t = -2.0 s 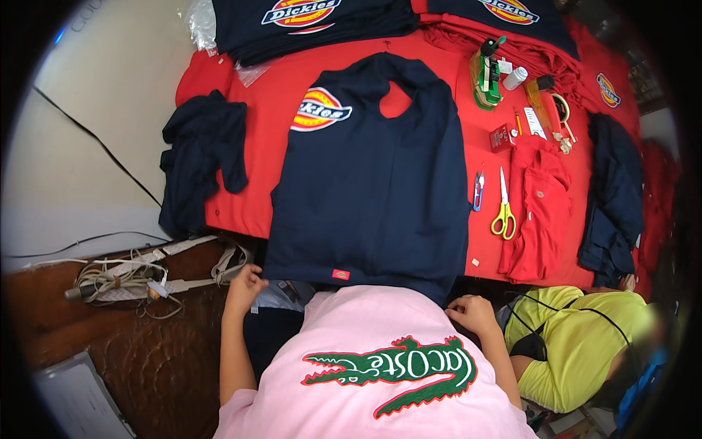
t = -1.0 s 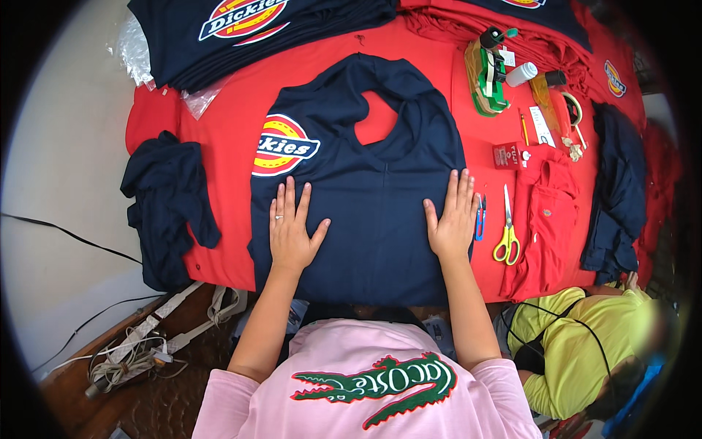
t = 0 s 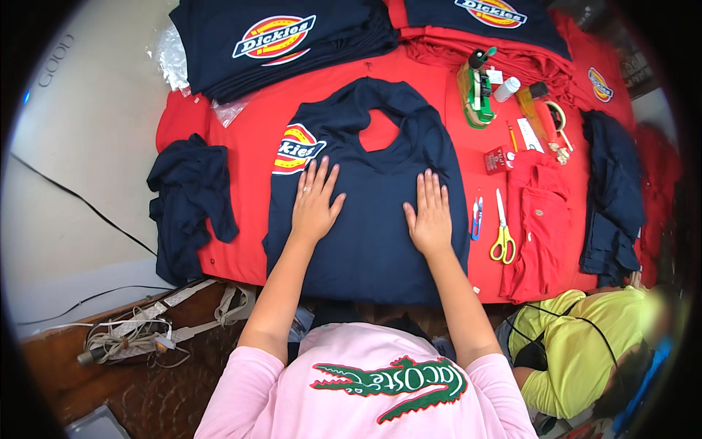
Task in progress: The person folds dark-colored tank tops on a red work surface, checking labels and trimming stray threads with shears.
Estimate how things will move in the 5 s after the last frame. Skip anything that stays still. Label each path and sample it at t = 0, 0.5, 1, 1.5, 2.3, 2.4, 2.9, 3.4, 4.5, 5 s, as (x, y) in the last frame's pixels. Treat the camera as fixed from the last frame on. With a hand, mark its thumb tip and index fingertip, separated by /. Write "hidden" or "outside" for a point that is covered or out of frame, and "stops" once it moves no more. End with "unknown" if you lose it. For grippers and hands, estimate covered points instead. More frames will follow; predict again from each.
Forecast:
navy Dickies tank top: (369, 200) (364, 204) (364, 196) (386, 212) (385, 100) (397, 179) (360, 201) (367, 198) (362, 181) (362, 181)
left hand: (342, 197)/(334, 166) (281, 278)/(271, 273) (281, 258)/(268, 255) (351, 301)/(299, 278) (109, 319)/(89, 327) (166, 327)/(149, 335) (295, 312)/(301, 313) (360, 241)/(361, 214) (345, 236)/(335, 204) (348, 163)/(332, 130)
right hand: (406, 206)/(422, 178) (428, 279)/(434, 255) (317, 305)/(282, 291) (316, 278)/(299, 263) (671, 228)/(676, 213) (640, 256)/(644, 258) (475, 271)/(470, 270) (419, 304)/(431, 302) (388, 230)/(396, 199) (387, 175)/(407, 142)

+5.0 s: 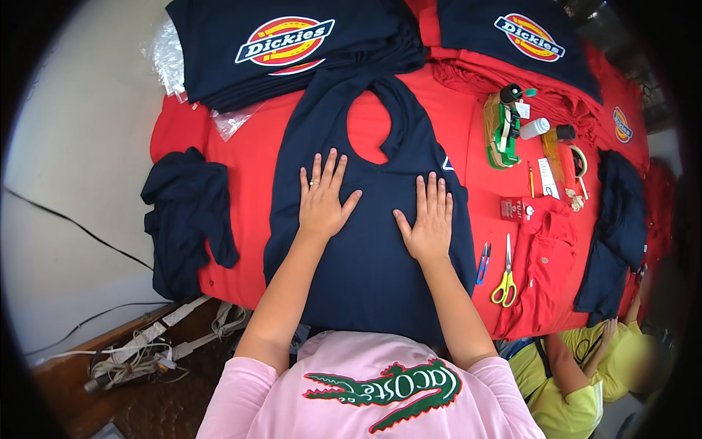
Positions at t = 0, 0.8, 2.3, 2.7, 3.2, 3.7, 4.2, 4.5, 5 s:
navy Dickies tank top: (370, 214) (381, 219) (371, 335) (379, 338) (375, 337) (376, 339) (383, 341) (380, 337) (385, 353)
blue thread snips: (484, 263) hidden (415, 326) (413, 327) (403, 330) (403, 330) (425, 314) (414, 318) (420, 335)
left hand: (358, 193)/(344, 156) (371, 177)/(367, 159) (386, 309)/(385, 302) (390, 308)/(390, 298) (387, 309)/(384, 296) (389, 310)/(384, 298) (394, 323)/(394, 310) (388, 325)/(383, 313) (382, 338)/(378, 350)
right hand: (398, 211)/(424, 178) (468, 255)/(482, 237) (408, 329)/(417, 311) (409, 325)/(422, 313) (404, 327)/(415, 318) (404, 326)/(415, 317) (417, 312)/(418, 289) (394, 317)/(394, 300) (400, 332)/(397, 326)

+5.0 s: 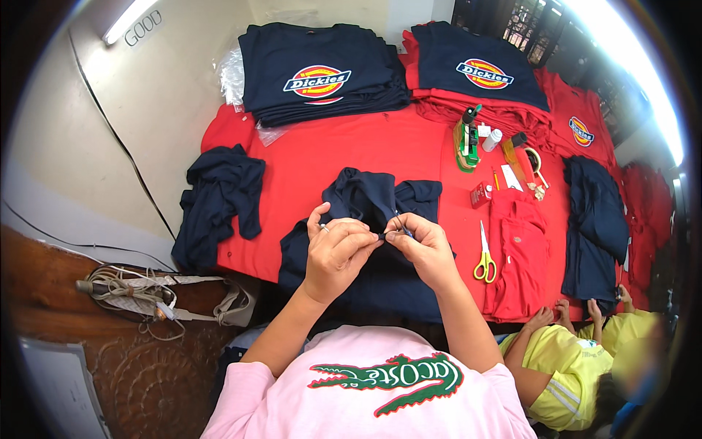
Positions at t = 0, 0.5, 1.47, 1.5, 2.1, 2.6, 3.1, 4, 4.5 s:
navy Dickies tank top: (378, 261) (380, 263) (376, 265) (376, 266) (381, 255) (364, 216) (362, 221) (389, 211) (378, 216)
blue thread snips: (403, 225) (411, 230) (388, 251) (389, 252) (418, 239) (465, 265) (465, 278) stops
left hand: (375, 241)/(372, 241) (377, 246)/(374, 247) (372, 246)/(368, 248) (373, 246)/(368, 248) (367, 217)/(366, 216) (363, 151)/(360, 134) (338, 264)/(340, 249) (377, 232)/(379, 209) (273, 211)/(271, 208)
right hand: (389, 235)/(387, 233) (390, 242)/(390, 237) (383, 260)/(383, 255) (383, 260)/(382, 256) (409, 239)/(407, 238) (459, 269)/(467, 260) (377, 310)/(380, 293) (439, 287)/(438, 294) (460, 295)/(463, 289)

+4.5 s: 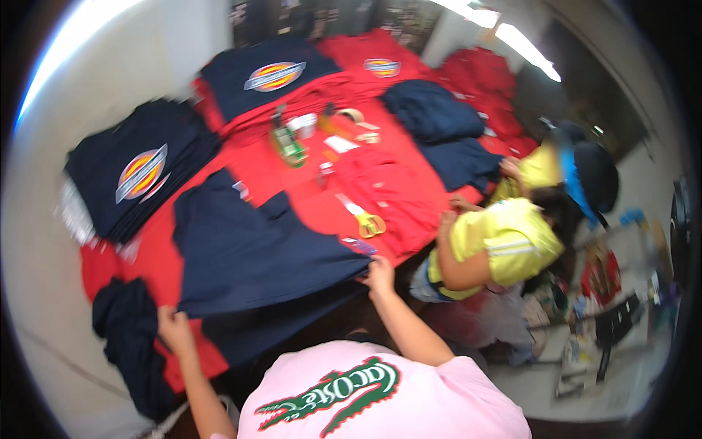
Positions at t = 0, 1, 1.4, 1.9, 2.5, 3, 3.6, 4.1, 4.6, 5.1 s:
navy Dickies tank top: (258, 255) (228, 219) (198, 218) (240, 300) (207, 138) (260, 257) (260, 270) (277, 299) (275, 277) (276, 269)
left hand: (178, 312)/(176, 312) (115, 251)/(116, 262) unknown
right hand: (370, 262)/(368, 255) (378, 181)/(383, 174) (412, 59)/(401, 19) (640, 91)/(628, 65) (522, 1)/outside (407, 214)/(393, 208) (383, 266)/(367, 251) (408, 306)/(403, 306) (359, 276)/(356, 276) (277, 186)/(279, 196)

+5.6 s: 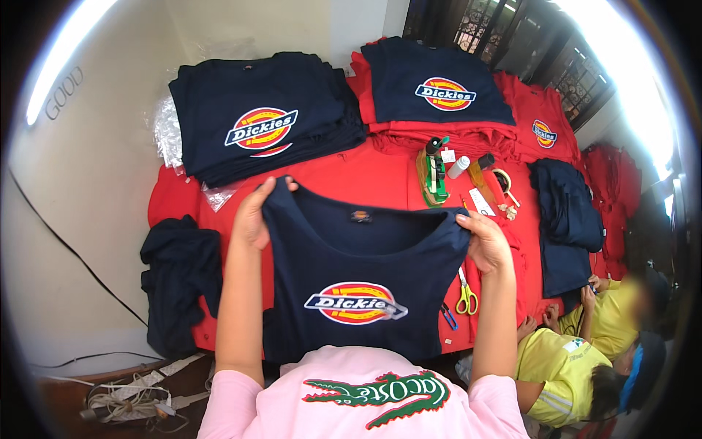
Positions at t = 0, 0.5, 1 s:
navy Dickies tank top: (358, 288) (382, 391) (372, 438)
left hand: (273, 180)/(291, 180) (202, 367)/(240, 330) outside
right hand: (462, 215)/(455, 213) (543, 312)/(543, 296) (482, 417)/(458, 414)

